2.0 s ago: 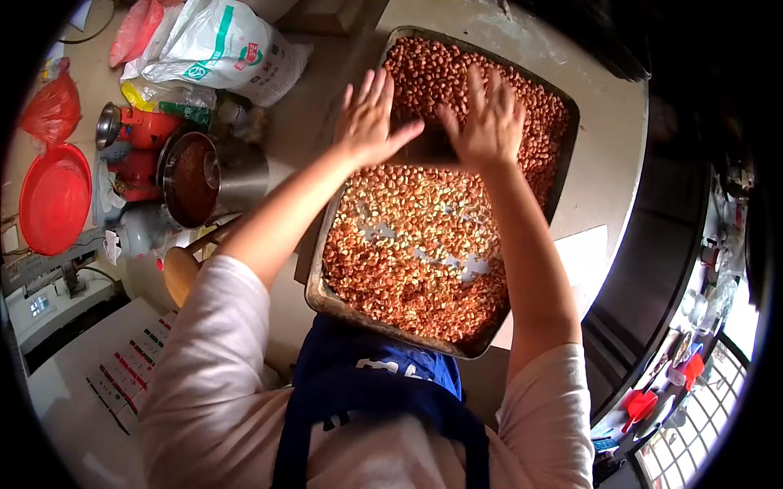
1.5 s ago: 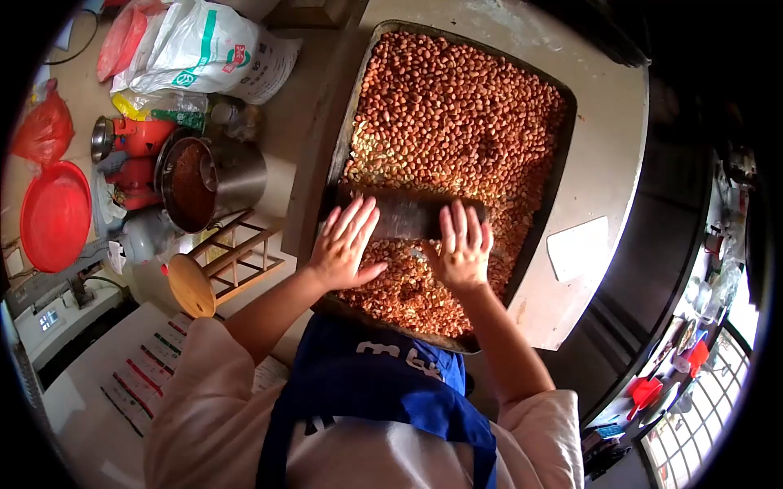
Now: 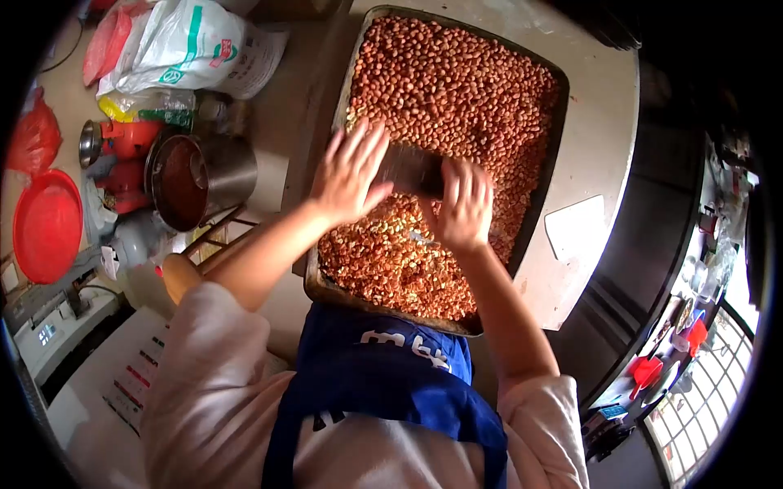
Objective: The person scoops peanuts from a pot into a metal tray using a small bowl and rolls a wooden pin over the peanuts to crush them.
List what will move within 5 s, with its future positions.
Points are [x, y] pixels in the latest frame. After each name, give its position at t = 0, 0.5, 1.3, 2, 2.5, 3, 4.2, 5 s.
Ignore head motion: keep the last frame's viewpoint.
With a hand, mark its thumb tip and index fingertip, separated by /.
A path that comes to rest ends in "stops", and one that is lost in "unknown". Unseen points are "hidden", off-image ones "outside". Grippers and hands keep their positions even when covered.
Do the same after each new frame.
dark wooden rolling pin: [410, 171] [409, 145] [434, 167] [486, 163] [490, 131] [472, 198] [448, 244] [452, 236]
left hand: [396, 185]/[387, 132] [407, 134]/[389, 84] [398, 175]/[427, 132] [490, 166]/[475, 105] [496, 88]/[462, 37] [441, 212]/[466, 167] [415, 259]/[444, 216] [436, 262]/[438, 215]
right hand: [422, 193]/[449, 158] [431, 132]/[466, 116] [458, 194]/[473, 144] [500, 155]/[526, 140] [507, 89]/[526, 93] [534, 108]/[543, 88] [524, 99]/[545, 86] [470, 249]/[490, 219]

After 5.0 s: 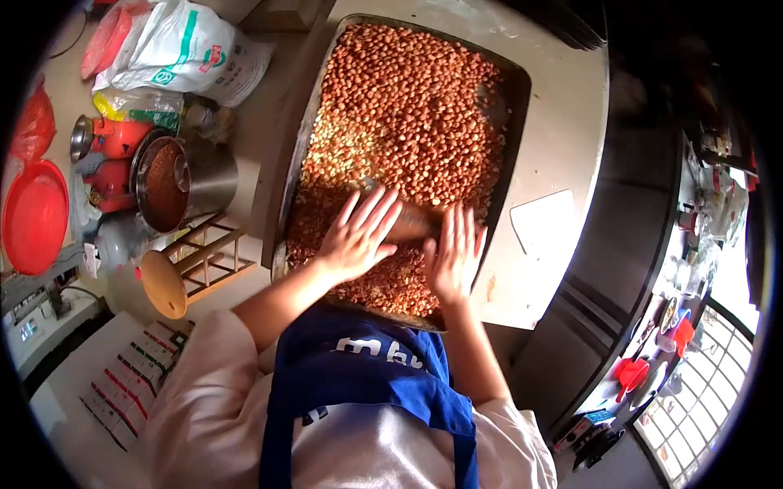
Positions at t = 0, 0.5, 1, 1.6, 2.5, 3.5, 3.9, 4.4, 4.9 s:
dark wooden rolling pin: [412, 224] [418, 212] [427, 181] [389, 160] [404, 125] [446, 133] [436, 191] [434, 196] [431, 155]
left hand: [397, 251]/[397, 202] [407, 237]/[402, 183] [424, 187]/[415, 133] [380, 170]/[378, 118] [400, 92]/[370, 47] [453, 94]/[427, 43] [422, 234]/[421, 180] [418, 248]/[416, 193] [432, 113]/[418, 68]
right hand: [431, 237]/[450, 208] [435, 217]/[456, 198] [436, 173]/[463, 166] [399, 170]/[429, 132] [415, 97]/[450, 97] [471, 89]/[497, 81] [452, 208]/[474, 185] [443, 228]/[476, 193] [452, 121]/[478, 116]

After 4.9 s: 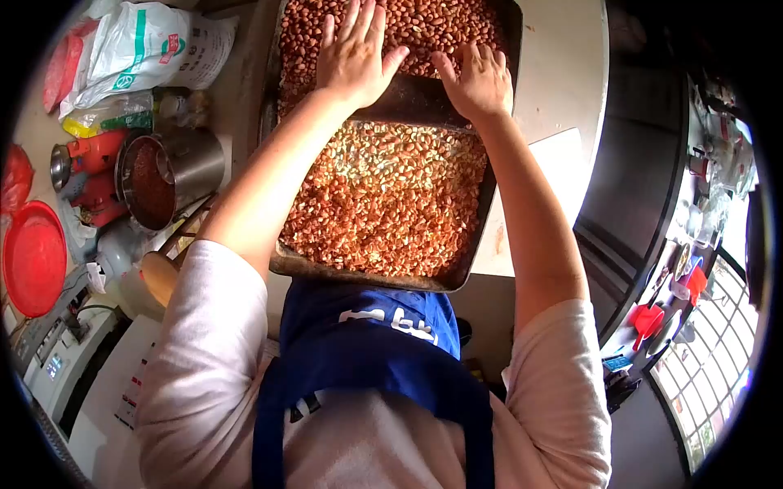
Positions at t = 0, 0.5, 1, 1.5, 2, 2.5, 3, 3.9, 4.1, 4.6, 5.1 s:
dark wooden rolling pin: [414, 100] [417, 137] [429, 82] [427, 64] [429, 93] [427, 108] [343, 91] [348, 49] [361, 67] [380, 111] [428, 106]
left hand: [407, 53]/[382, 5] [398, 182]/[385, 127] [434, 69]/[409, 15] [412, 14]/outside [424, 99]/[399, 46] [401, 116]/[423, 75] [330, 111]/[315, 64] [325, 5]/outside [357, 44]/outside [378, 160]/[352, 95] [396, 146]/[404, 96]
right hand: [433, 60]/[464, 52] [438, 172]/[463, 135] [452, 57]/[478, 38] [440, 18]/[465, 24] [439, 74]/[464, 63] [452, 126]/[469, 79] [365, 105]/[380, 63] outside [384, 30]/[426, 11] [407, 137]/[429, 89] [453, 135]/[475, 99]

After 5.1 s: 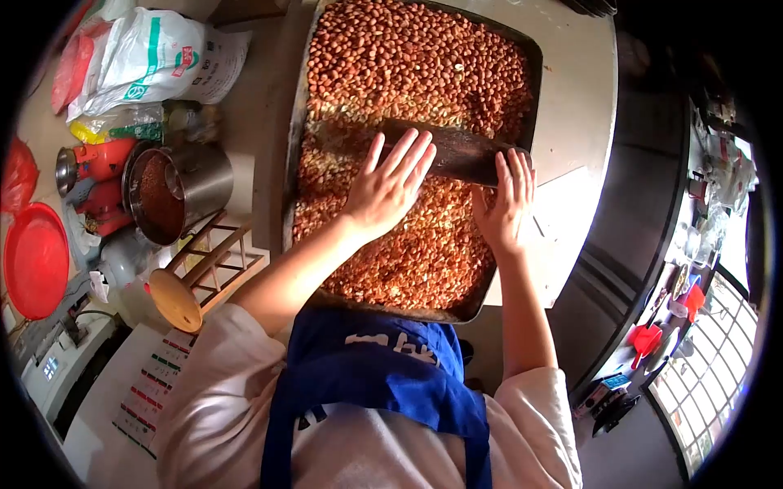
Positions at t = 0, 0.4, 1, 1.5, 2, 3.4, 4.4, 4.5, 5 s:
dark wooden rolling pin: [455, 153] [460, 97] [463, 98] [455, 97] [400, 132] [400, 108] [466, 119] [466, 88] [461, 145]
left hand: [421, 189]/[434, 144] [456, 65]/[429, 8] [454, 64]/[419, 12] [461, 68]/[408, 12] [370, 154]/[376, 100] [392, 84]/[360, 30] [455, 123]/[445, 70] [470, 60]/[445, 1] [450, 193]/[444, 141]
right hand: [476, 181]/[500, 149] [489, 58]/[523, 44] [483, 50]/[503, 44] [461, 61]/[490, 51] [436, 161]/[437, 110] [413, 76]/[455, 59] [492, 121]/[514, 90] [490, 53]/[521, 36] [479, 161]/[504, 132]

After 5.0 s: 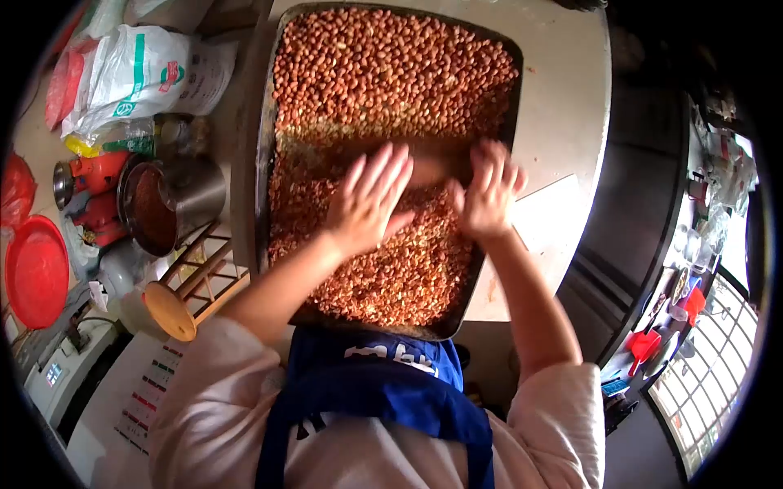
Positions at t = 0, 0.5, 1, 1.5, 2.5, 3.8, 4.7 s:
dark wooden rolling pin: [428, 163] [427, 158] [429, 124] [355, 151] [340, 115] [334, 177] [334, 123]
left hand: [418, 215]/[408, 160] [429, 212]/[409, 147] [438, 135]/[408, 65] [325, 171]/[332, 122] [333, 103]/[299, 53] [320, 212]/[300, 163] [324, 103]/[298, 55]
right hand: [449, 178]/[476, 146] [451, 166]/[475, 137] [441, 101]/[483, 69] [382, 176]/[392, 119] [352, 86]/[390, 47] [369, 202]/[371, 152] [359, 93]/[401, 61]

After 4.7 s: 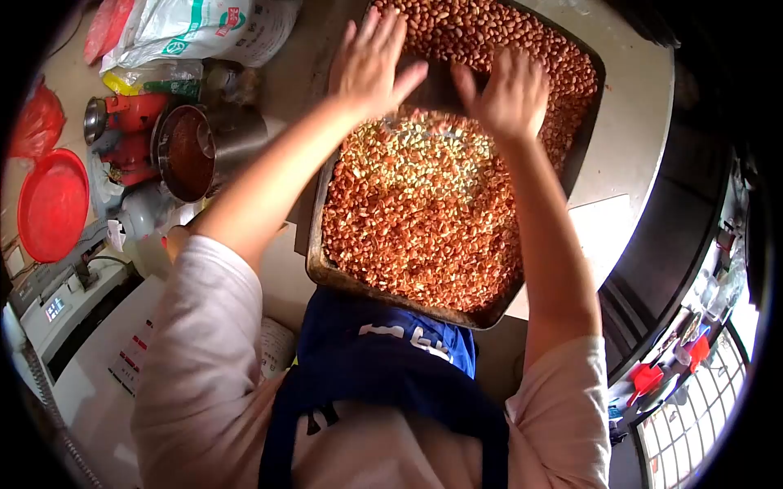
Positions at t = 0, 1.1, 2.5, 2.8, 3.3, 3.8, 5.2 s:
dark wooden rolling pin: [431, 89] [450, 69] [528, 93] [527, 126] [528, 94] [524, 96] [423, 253]
left hand: [426, 67]/[406, 14] [438, 31]/outside [527, 66]/[513, 8] [520, 150]/[517, 88] [544, 70]/[525, 1] [533, 76]/[507, 9] [394, 271]/[393, 218]
right hand: [462, 67]/[504, 47] [477, 29]/[515, 21] [558, 57]/[577, 53] [543, 124]/[572, 107] [556, 66]/[569, 70] [547, 61]/[566, 62] [411, 134]/[400, 94]

